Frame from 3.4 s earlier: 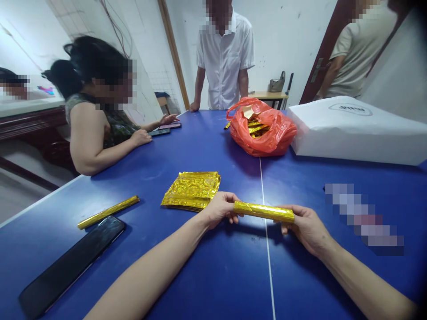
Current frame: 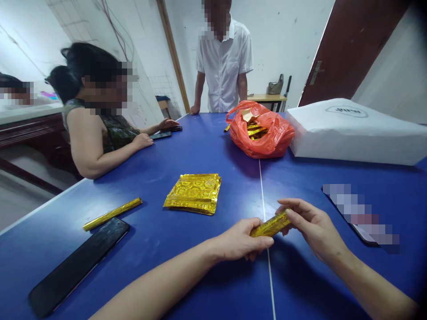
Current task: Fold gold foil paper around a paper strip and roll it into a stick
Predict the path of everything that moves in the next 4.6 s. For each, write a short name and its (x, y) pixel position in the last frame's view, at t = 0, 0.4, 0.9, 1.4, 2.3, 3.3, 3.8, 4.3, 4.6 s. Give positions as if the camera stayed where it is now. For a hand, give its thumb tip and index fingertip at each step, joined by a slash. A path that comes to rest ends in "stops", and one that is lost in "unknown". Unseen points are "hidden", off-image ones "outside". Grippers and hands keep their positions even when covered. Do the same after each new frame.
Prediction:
rolled gold foil stick: (270, 226) (271, 220) (274, 192) (261, 170) stops
gold foil sheet with brown paper back: hidden hidden hidden hidden (197, 190) (192, 191) (179, 193) (178, 190) (188, 159)
left hand: (279, 241)/(265, 238) (271, 239)/(265, 238) (246, 199)/(242, 196) (251, 210)/(251, 209) (186, 178)/(186, 173) (206, 197)/(206, 195) (201, 194)/(201, 188) (181, 178)/(184, 179) (168, 151)/(169, 153)
right hand: (287, 211)/(279, 204) (293, 201)/(288, 200) (294, 190)/(295, 189) (277, 170)/(281, 166) (269, 190)/(269, 193) stops

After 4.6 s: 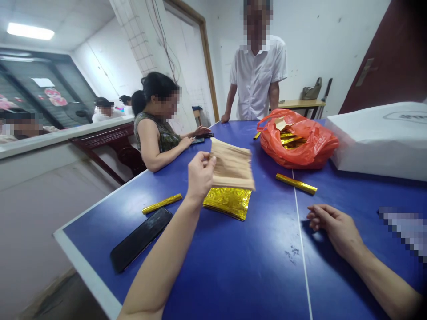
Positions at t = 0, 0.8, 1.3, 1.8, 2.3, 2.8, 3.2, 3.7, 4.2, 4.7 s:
gold foil sheet with brown paper back: (231, 165) (298, 230) (307, 248) (299, 245) (297, 247) (301, 248) (298, 247) (298, 242) (300, 245) (300, 233)
left hand: (216, 158)/(215, 160) (275, 216)/(271, 209) (299, 251)/(300, 232) (312, 287)/(312, 233) (307, 284)/(296, 225) (330, 310)/(313, 237) (303, 266)/(288, 219) (303, 262)/(287, 216) (299, 262)/(285, 215) (288, 245)/(283, 228)
right hand: (311, 207)/(308, 208) (318, 208)/(314, 208) (311, 217)/(305, 214) (285, 243)/(279, 221) (297, 248)/(299, 223) (300, 245)/(300, 223) (302, 246)/(306, 222) (290, 264)/(285, 228) (316, 262)/(317, 229) (328, 261)/(319, 238)

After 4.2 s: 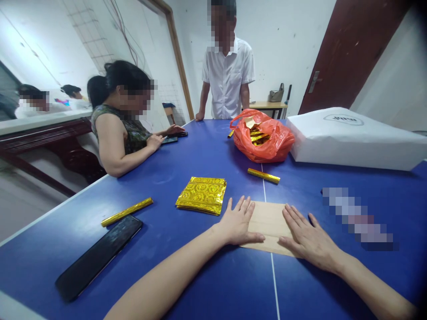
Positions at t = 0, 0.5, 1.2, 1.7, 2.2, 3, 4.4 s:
gold foil sheet with brown paper back: (268, 227) (266, 216) (265, 216) (265, 216) (266, 219) (267, 222) (268, 228)
left hand: (265, 240)/(254, 203) (256, 228)/(252, 214) (252, 230)/(253, 231) (253, 232)/(253, 231) (251, 234)/(252, 233) (251, 240)/(251, 236) (261, 243)/(259, 243)
right hand: (278, 238)/(279, 211) (286, 235)/(279, 217) (283, 237)/(274, 237) (283, 234)/(282, 239) (284, 235)/(284, 240) (293, 244)/(294, 249) (280, 241)/(283, 248)

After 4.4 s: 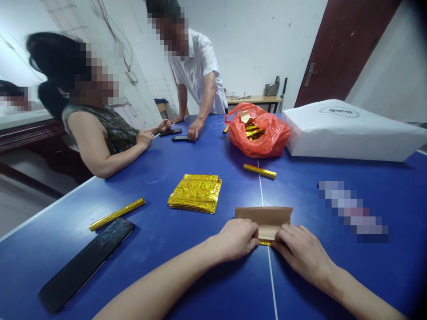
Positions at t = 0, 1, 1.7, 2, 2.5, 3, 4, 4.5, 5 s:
left hand: (257, 242)/(255, 241) (244, 241)/(236, 238) (238, 246)/(228, 233) (238, 247)/(228, 234) (238, 247)/(228, 235) (236, 238)/(227, 227) (273, 292)/(263, 235) (265, 290)/(262, 233) (263, 285)/(261, 231)
right hand: (277, 238)/(279, 245) (281, 241)/(286, 245) (292, 238)/(294, 243) (285, 236)/(285, 244) (263, 280)/(253, 250) (294, 251)/(274, 240) (282, 257)/(281, 240) (274, 271)/(264, 237) (273, 276)/(264, 239)

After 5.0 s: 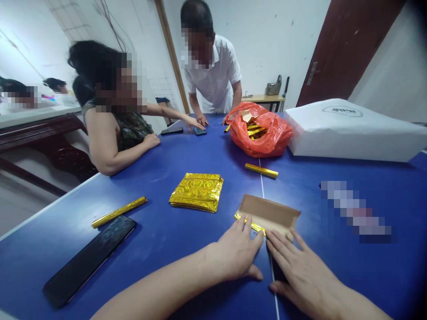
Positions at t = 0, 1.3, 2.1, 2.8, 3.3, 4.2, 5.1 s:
gold foil sheet with brown paper back: (268, 220) (262, 219) (259, 206) (255, 204) (259, 205) (261, 213) (260, 213)
left hand: (265, 283)/(263, 230) (272, 272)/(260, 231) (272, 251)/(253, 219) (252, 217)/(248, 216) (252, 218)/(250, 221) (251, 223)/(247, 221) (240, 221)/(236, 222)
right hand: (274, 275)/(265, 238) (266, 273)/(257, 238) (270, 243)/(264, 222) (276, 213)/(272, 202) (276, 217)/(275, 222) (269, 223)/(272, 226) (282, 219)/(286, 224)

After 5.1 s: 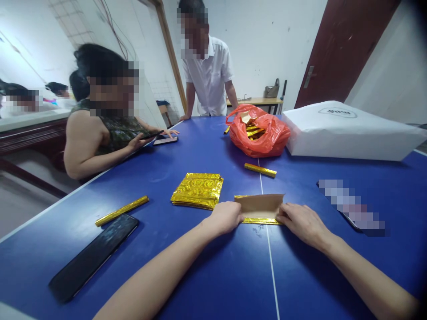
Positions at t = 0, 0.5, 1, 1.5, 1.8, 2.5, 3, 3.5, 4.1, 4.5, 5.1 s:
gold foil sheet with brown paper back: (259, 209) (258, 209) (260, 210) (260, 213) (259, 213) (259, 214) (267, 214) (267, 216) (267, 219) (263, 208) (262, 208)
left hand: (240, 217)/(236, 218) (237, 218)/(236, 220) (254, 225)/(250, 222) (252, 224)/(250, 226) (240, 224)/(236, 224) (237, 227)/(232, 222) (255, 227)/(254, 229) (255, 231)/(253, 233) (246, 229)/(245, 229) (248, 217)/(246, 217) (255, 225)/(253, 225)
right hand: (280, 214)/(283, 219) (281, 214)/(283, 216) (268, 223)/(270, 226) (271, 224)/(271, 227) (281, 224)/(283, 228) (283, 223)/(280, 224) (262, 228)/(262, 231) (263, 230)/(265, 235) (282, 234)/(281, 235) (273, 216)/(273, 218) (265, 222)/(266, 226)

